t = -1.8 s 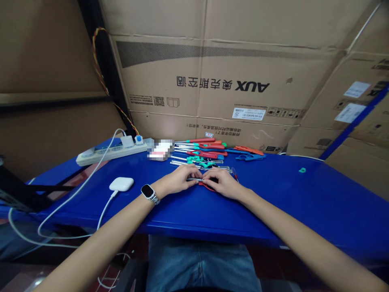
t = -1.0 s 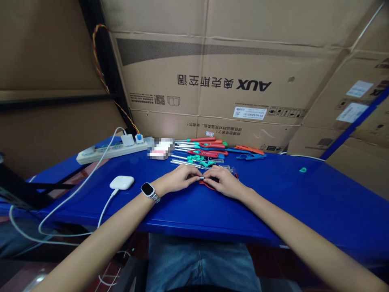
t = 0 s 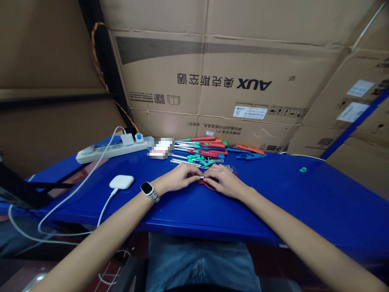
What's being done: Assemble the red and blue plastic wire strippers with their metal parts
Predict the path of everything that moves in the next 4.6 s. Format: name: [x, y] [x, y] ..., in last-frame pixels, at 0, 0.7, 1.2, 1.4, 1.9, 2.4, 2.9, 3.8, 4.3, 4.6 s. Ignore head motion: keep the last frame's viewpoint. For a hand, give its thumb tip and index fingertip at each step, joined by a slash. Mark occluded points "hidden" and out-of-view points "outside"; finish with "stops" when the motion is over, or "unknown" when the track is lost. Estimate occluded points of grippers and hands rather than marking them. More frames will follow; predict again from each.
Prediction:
red handle shell with inner mechanism: [208, 184] [209, 184] [210, 185] [210, 184] [212, 183] [213, 182] [213, 183] [216, 181] stops
silver metal tube: [196, 177] [191, 176] [190, 175] [191, 177] [193, 181] [193, 181] [193, 181] [185, 174] [186, 174] [181, 173]
left hand: [202, 178]/[204, 180] [201, 178]/[200, 178] [201, 178]/[203, 179] [199, 180]/[204, 181] [199, 183]/[203, 181] [199, 183]/[200, 184] [198, 185]/[199, 186] [196, 176]/[196, 179] [196, 173]/[197, 172] [202, 164]/[205, 159]
right hand: [204, 180]/[201, 182] [203, 181]/[202, 183] [203, 181]/[203, 183] [204, 182]/[204, 183] [205, 183]/[205, 184] [205, 185]/[205, 186] [204, 185]/[206, 186] [213, 164]/[210, 165] [204, 164]/[205, 164] [208, 161]/[209, 162]

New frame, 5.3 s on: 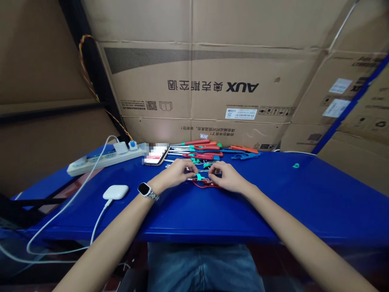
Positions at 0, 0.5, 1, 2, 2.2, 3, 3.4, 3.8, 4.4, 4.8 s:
red handle shell with inner mechanism: [209, 184] [201, 183] [200, 183] [204, 183] [204, 183] [206, 184] [205, 182] [206, 182] [206, 181] [211, 182]
silver metal tube: [187, 179] [184, 179] [186, 178] [176, 177] [176, 178] [174, 181] stops
left hand: [196, 174]/[197, 175] [193, 171]/[194, 172] [194, 175]/[195, 176] [194, 176]/[197, 177] [195, 177]/[197, 179] [197, 178]/[200, 180] [198, 180]/[200, 181] [197, 184]/[197, 187] stops
right hand: [210, 176]/[210, 177] [203, 179]/[204, 180] [204, 178]/[204, 180] [207, 177]/[205, 175] [208, 178]/[206, 179] [208, 179]/[206, 179] [201, 182]/[204, 178] [203, 181]/[203, 181] [204, 180]/[204, 182] [208, 178]/[202, 174]

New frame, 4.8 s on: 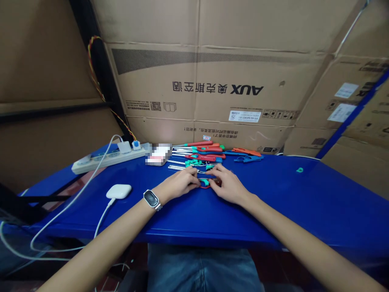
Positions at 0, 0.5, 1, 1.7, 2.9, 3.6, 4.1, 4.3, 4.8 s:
silver metal tube: [176, 183] [176, 184] [173, 182] [171, 181] [183, 180] [185, 181] [180, 181] hidden hidden
red handle cover shell: [208, 158] [208, 158] [208, 158] [209, 157] [215, 172] [215, 179] [213, 182] stops
left hand: [199, 184]/[200, 188] [205, 186]/[207, 182] [208, 188]/[210, 182] [205, 186]/[210, 179] [185, 167]/[194, 165] [189, 182]/[190, 183] [191, 183]/[190, 177] [189, 184]/[192, 178] [190, 185]/[193, 183]
right hand: [211, 179]/[205, 175] [218, 183]/[215, 181] [215, 181]/[214, 182] [214, 165]/[212, 164] [212, 176]/[209, 169] [210, 182]/[207, 178] [208, 187]/[205, 180] stops

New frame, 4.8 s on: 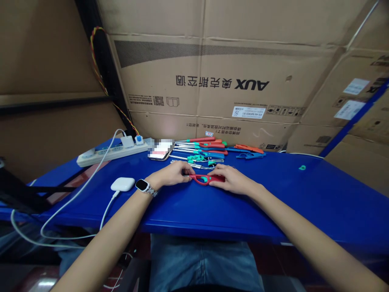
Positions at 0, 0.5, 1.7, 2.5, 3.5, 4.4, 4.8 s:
silver metal tube: hidden hidden [174, 169] [176, 172] [189, 175] [187, 177] [189, 178]
red handle cover shell: [215, 178] [214, 177] [208, 173] [208, 174] [209, 176] [206, 178] [208, 175]
left hand: [192, 180]/[195, 178] [191, 179]/[192, 178] [195, 175]/[195, 174] [198, 178]/[202, 174] [198, 179]/[200, 174] [196, 178]/[197, 178] [197, 181]/[195, 180]
right hand: [210, 183]/[207, 178] [210, 185]/[210, 180] [211, 179]/[212, 177] [208, 179]/[207, 176] [207, 180]/[205, 175] [202, 186]/[207, 180] [204, 181]/[203, 178]

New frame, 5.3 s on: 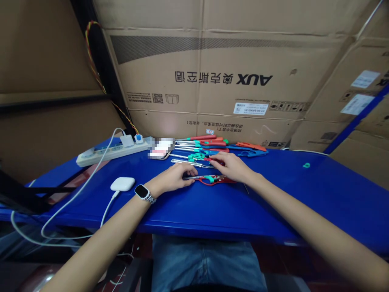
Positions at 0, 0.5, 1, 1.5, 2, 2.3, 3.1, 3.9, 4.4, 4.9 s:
red handle shell with inner mechanism: [218, 180] [212, 180] [209, 182] [209, 180] [209, 180] [211, 183] [225, 184] [214, 184] stops
red handle cover shell: [219, 163] [225, 168] [225, 168] [225, 168] [225, 168] [225, 168] [223, 165] [214, 177] [216, 181] [213, 180]
left hand: [194, 181]/[198, 176] [193, 181]/[196, 179] [194, 181]/[197, 180] [195, 180]/[198, 180] [194, 180]/[195, 182] [195, 179]/[194, 183] [203, 178]/[206, 176] [192, 177]/[202, 172] [194, 183]/[200, 178] [197, 181]/[198, 180]
right hand: [211, 162]/[207, 160] [210, 176]/[207, 175] [207, 181]/[204, 180] [202, 180]/[198, 180] [202, 179]/[201, 182] [210, 170]/[204, 171] [216, 169]/[214, 168] [213, 177]/[209, 178] [213, 178]/[209, 181] [209, 182]/[211, 182]

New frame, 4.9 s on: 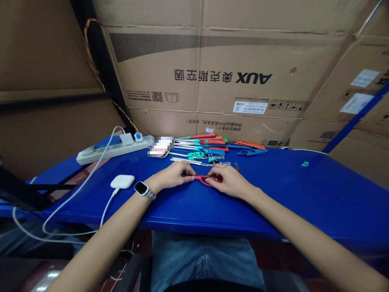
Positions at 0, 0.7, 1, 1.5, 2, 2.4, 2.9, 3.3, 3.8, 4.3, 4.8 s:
red handle shell with inner mechanism: [210, 182] [212, 182] [210, 182] [210, 182] [214, 182] [216, 174] [209, 170] [166, 170] [178, 155] [188, 162] [188, 163]
silver metal tube: [185, 176] [187, 176] [186, 177] [188, 177] [192, 176] [190, 160] [190, 127] [192, 133] [198, 138] [211, 152] [213, 153]
red handle cover shell: [210, 178] [212, 178] [210, 178] [210, 178] [215, 178] [216, 169] [209, 168] [164, 168] [175, 152] [190, 160] [191, 161]
small green plastic collar: hidden hidden hidden hidden hidden hidden hidden [202, 154] [199, 147] [234, 145] [230, 145]
left hand: [196, 179]/[197, 178] [195, 178]/[195, 179] [196, 179]/[196, 180] [198, 181]/[198, 178] [202, 181]/[202, 180] [199, 161]/[197, 156] [205, 141]/[205, 150] [191, 148]/[187, 155] [189, 154]/[186, 160] [197, 163]/[198, 162] [198, 163]/[198, 165]
right hand: [207, 180]/[209, 180] [214, 179]/[211, 180] [214, 179]/[214, 181] [214, 179]/[215, 182] [211, 181]/[216, 180] [213, 172]/[220, 176] [207, 157]/[209, 166] [201, 155]/[201, 158] [197, 149]/[197, 148] [236, 141]/[236, 145] [235, 142]/[234, 145]

